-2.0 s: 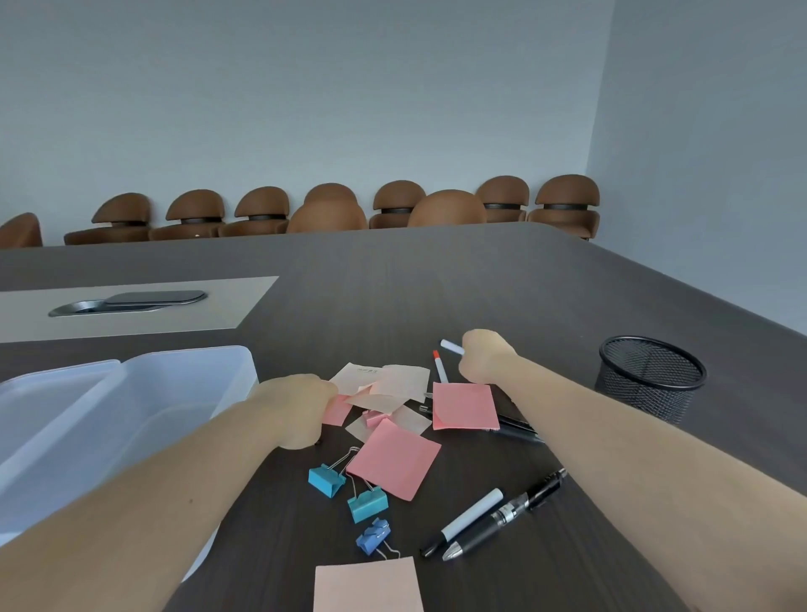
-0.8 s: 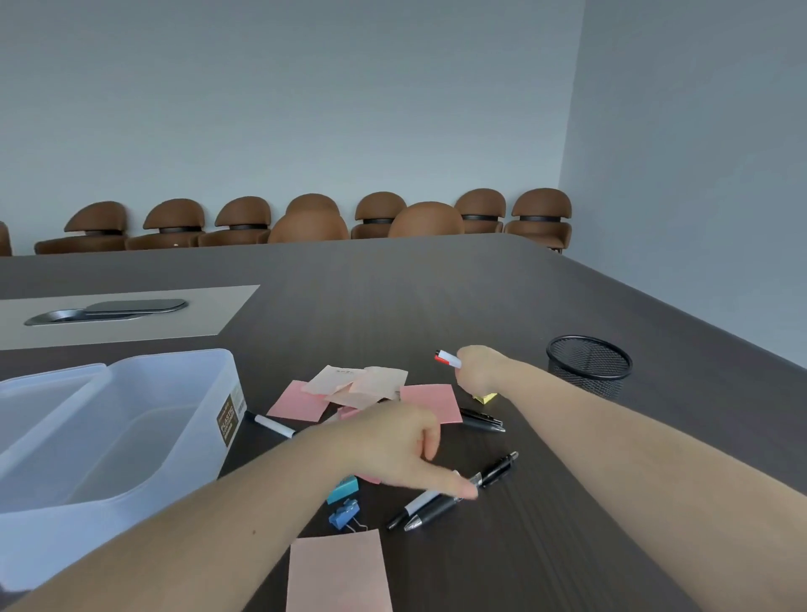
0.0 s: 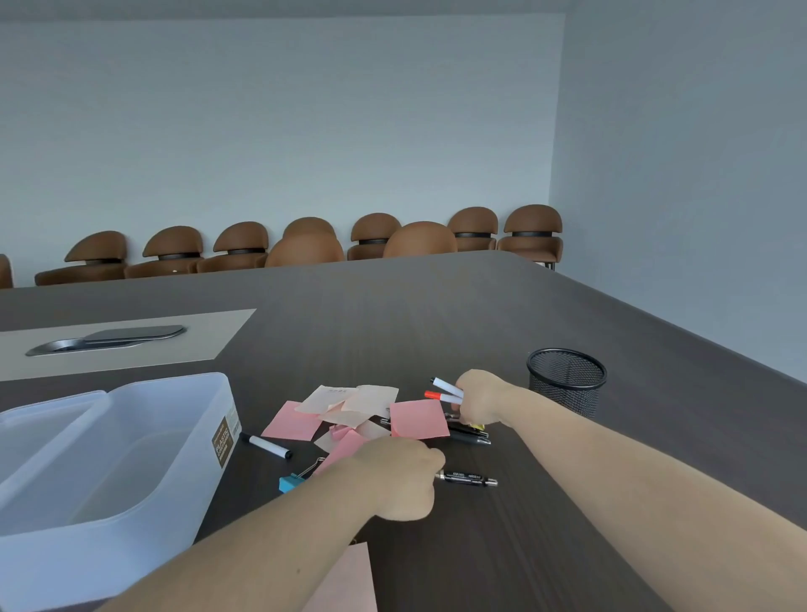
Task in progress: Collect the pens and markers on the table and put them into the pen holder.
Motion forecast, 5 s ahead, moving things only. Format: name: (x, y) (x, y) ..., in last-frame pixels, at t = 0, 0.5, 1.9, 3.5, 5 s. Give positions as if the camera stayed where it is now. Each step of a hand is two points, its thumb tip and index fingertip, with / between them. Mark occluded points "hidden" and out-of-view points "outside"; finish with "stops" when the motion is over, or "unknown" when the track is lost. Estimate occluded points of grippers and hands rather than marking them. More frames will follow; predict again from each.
white marker with red cap: (443, 397) (436, 389) (397, 432) hidden (415, 402)
white marker with black cap: (449, 387) (443, 379) (413, 425) hidden (425, 400)
black and silver pen: (456, 477) (466, 461) (337, 326) (277, 337) (364, 376)
pair of black pens: (465, 433) (465, 433) (341, 413) (273, 427) (356, 382)
left hand: (423, 475)/(421, 476) (421, 443)/(453, 422) (351, 337)/(350, 348) (282, 344)/(279, 364) (378, 375)/(372, 380)
right hand: (476, 408)/(476, 408) (459, 395)/(464, 396) (420, 466)/(413, 445) (276, 440)/(291, 425) (388, 401)/(411, 411)

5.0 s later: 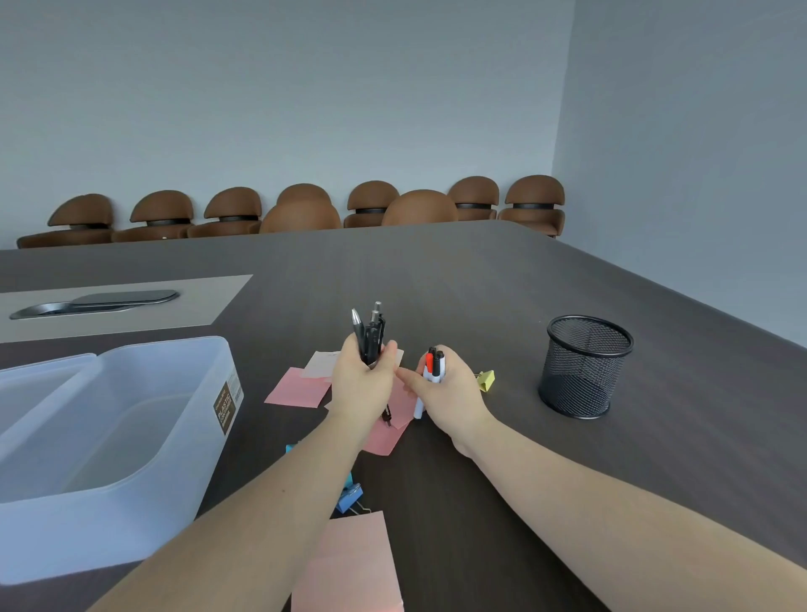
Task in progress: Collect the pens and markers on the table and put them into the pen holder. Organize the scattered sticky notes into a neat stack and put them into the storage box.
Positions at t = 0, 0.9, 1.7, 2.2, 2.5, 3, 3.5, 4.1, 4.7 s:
white marker with red cap: (429, 368) (548, 276) hidden hidden hidden hidden hidden hidden hidden
white marker with black cap: (438, 367) (548, 294) (598, 355) (589, 370) (589, 370) (589, 370) (589, 370) (589, 370) hidden
black and silver pen: (375, 341) (477, 244) (567, 274) (566, 333) stops
pair of black pens: (366, 347) (484, 306) (576, 341) (572, 353) (572, 353) (572, 353) (572, 353) (572, 353) hidden
pink sticky note: (299, 389) (299, 389) (299, 389) (299, 389) (302, 391) (308, 395) (313, 399) (314, 350) (377, 359)
pink sticky note: (401, 401) (401, 401) (401, 401) (401, 401) (401, 401) (401, 401) (407, 395) (378, 420) (421, 338)
pink sticky note: (385, 435) (385, 435) (385, 435) (385, 435) (385, 435) (385, 435) (373, 429) (365, 437) (428, 359)
left hand: (390, 340)/(385, 345) (499, 235)/(499, 254) (598, 268)/(581, 275) (521, 241)/(523, 253) (384, 341)/(387, 351) (329, 365)/(315, 373) (314, 384)/(279, 370) (290, 341)/(292, 338) (360, 328)/(347, 338)
right hand: (400, 368)/(425, 377) (523, 256)/(516, 279) (589, 285)/(585, 286) (588, 251)/(576, 250) (486, 304)/(485, 311) (412, 389)/(424, 374) (391, 406)/(411, 379) (362, 428)/(374, 395) (427, 347)/(425, 338)

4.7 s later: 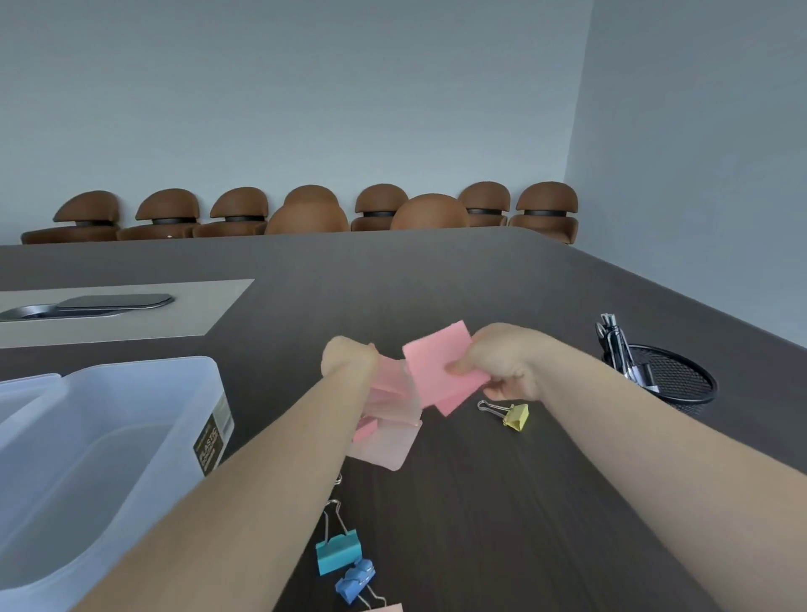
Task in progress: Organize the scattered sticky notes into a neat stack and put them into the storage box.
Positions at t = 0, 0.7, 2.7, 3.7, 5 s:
pink sticky note: (390, 382) (395, 386) (351, 438) (385, 431) (384, 408)
pink sticky note: (444, 363) (444, 356) (405, 390) (454, 382) (458, 380)
pale pink sticky note: (388, 444) (388, 444) (376, 490) (409, 467) (399, 451)
left hand: (370, 346)/(355, 357) (398, 385)/(358, 363) (361, 443)/(361, 425) (391, 427)/(369, 414) (382, 403)/(364, 367)
right hand: (451, 375)/(449, 365) (459, 358)/(452, 354) (432, 406)/(434, 401) (474, 395)/(469, 387) (478, 394)/(474, 386)

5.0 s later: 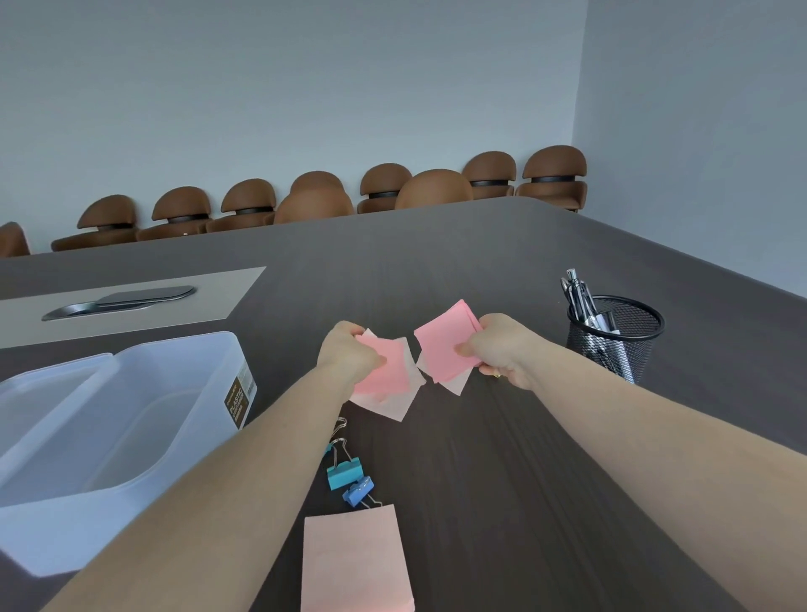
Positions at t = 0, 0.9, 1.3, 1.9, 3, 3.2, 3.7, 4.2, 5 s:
pink sticky note: (383, 367) (288, 525) (314, 537) hidden hidden hidden hidden hidden hidden
pink sticky note: (448, 339) (403, 505) (391, 516) hidden hidden hidden hidden hidden hidden
pale pink sticky note: (451, 377) (391, 561) (403, 599) hidden hidden hidden hidden hidden hidden
pale pink sticky note: (395, 399) (310, 592) (339, 610) hidden hidden hidden hidden hidden hidden
stack of pink sticky notes: (356, 560) (356, 560) (361, 518) (370, 452) (425, 405) (431, 403) (430, 409) (433, 413) (425, 401)
left hand: (380, 362)/(364, 333) (286, 527)/(286, 506) (307, 542)/(304, 511) (356, 452)/(335, 402) (385, 357)/(390, 358) (377, 349)/(397, 360) (408, 349)/(420, 371) (428, 355)/(420, 384) (441, 412)/(428, 398)
right hand: (462, 349)/(459, 342) (424, 518)/(412, 511) (411, 546)/(392, 528) (401, 499)/(391, 439) (412, 418)/(421, 382) (422, 408)/(433, 353) (432, 349)/(436, 366) (447, 345)/(446, 366) (446, 356)/(448, 360)

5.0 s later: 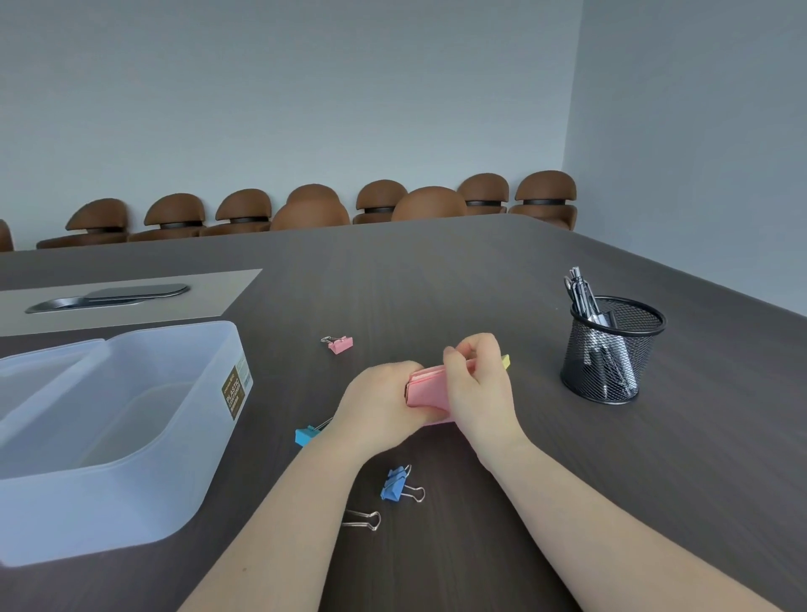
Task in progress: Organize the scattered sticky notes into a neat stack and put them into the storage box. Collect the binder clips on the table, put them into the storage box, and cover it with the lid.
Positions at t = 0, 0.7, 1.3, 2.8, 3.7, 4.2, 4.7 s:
stack of pink sticky notes: (430, 392) (390, 324) (156, 373) (154, 404) stops
left hand: (445, 405)/(432, 391) (381, 333)/(378, 322) (130, 392)/(123, 388) (197, 357)/(197, 352) (376, 353)/(365, 319) (336, 356)/(344, 345) (365, 373)/(320, 375)
right hand: (451, 348)/(453, 353) (469, 340)/(454, 355) (373, 327)/(368, 349) (401, 351)/(403, 365) (455, 361)/(462, 344) (449, 355)/(444, 352) (377, 505)/(369, 453)

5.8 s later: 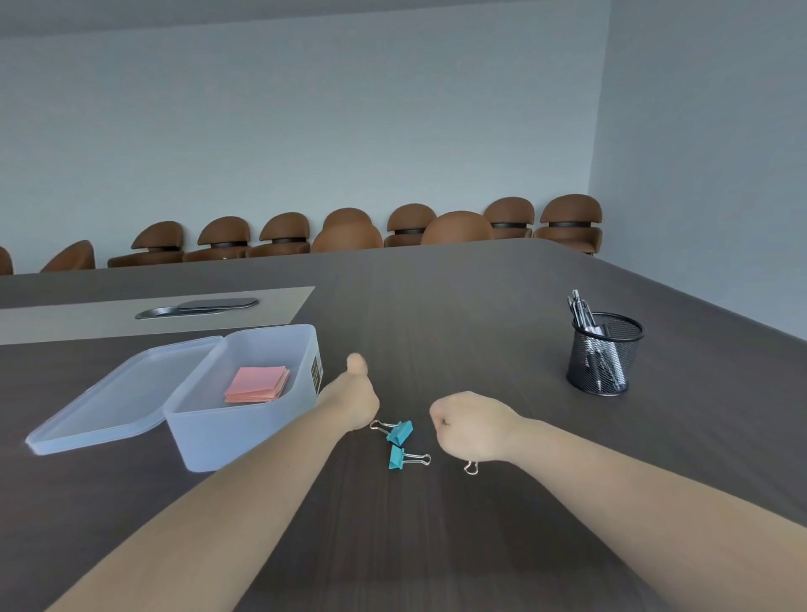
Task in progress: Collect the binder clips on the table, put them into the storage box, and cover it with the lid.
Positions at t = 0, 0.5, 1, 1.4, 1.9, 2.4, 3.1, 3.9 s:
yellow binder clip: (472, 466) (464, 476) (427, 469) (329, 375) hidden hidden hidden hidden
translucent plastic lid: (124, 392) (124, 392) (124, 392) (124, 392) (124, 392) (124, 392) (167, 383) (254, 275)
left hand: (356, 396)/(356, 364) (401, 422)/(387, 419) (356, 397)/(365, 399) (267, 356)/(272, 363) (236, 390)/(247, 388) (236, 371)/(239, 386) (101, 414)/(76, 400) (217, 264)/(211, 256)
right hand: (454, 427)/(453, 438) (409, 457)/(420, 433) (390, 459)/(411, 447) (305, 354)/(329, 351) (242, 358)/(264, 352) (243, 408)/(258, 396) (303, 375)/(299, 383) (339, 364)/(333, 377)

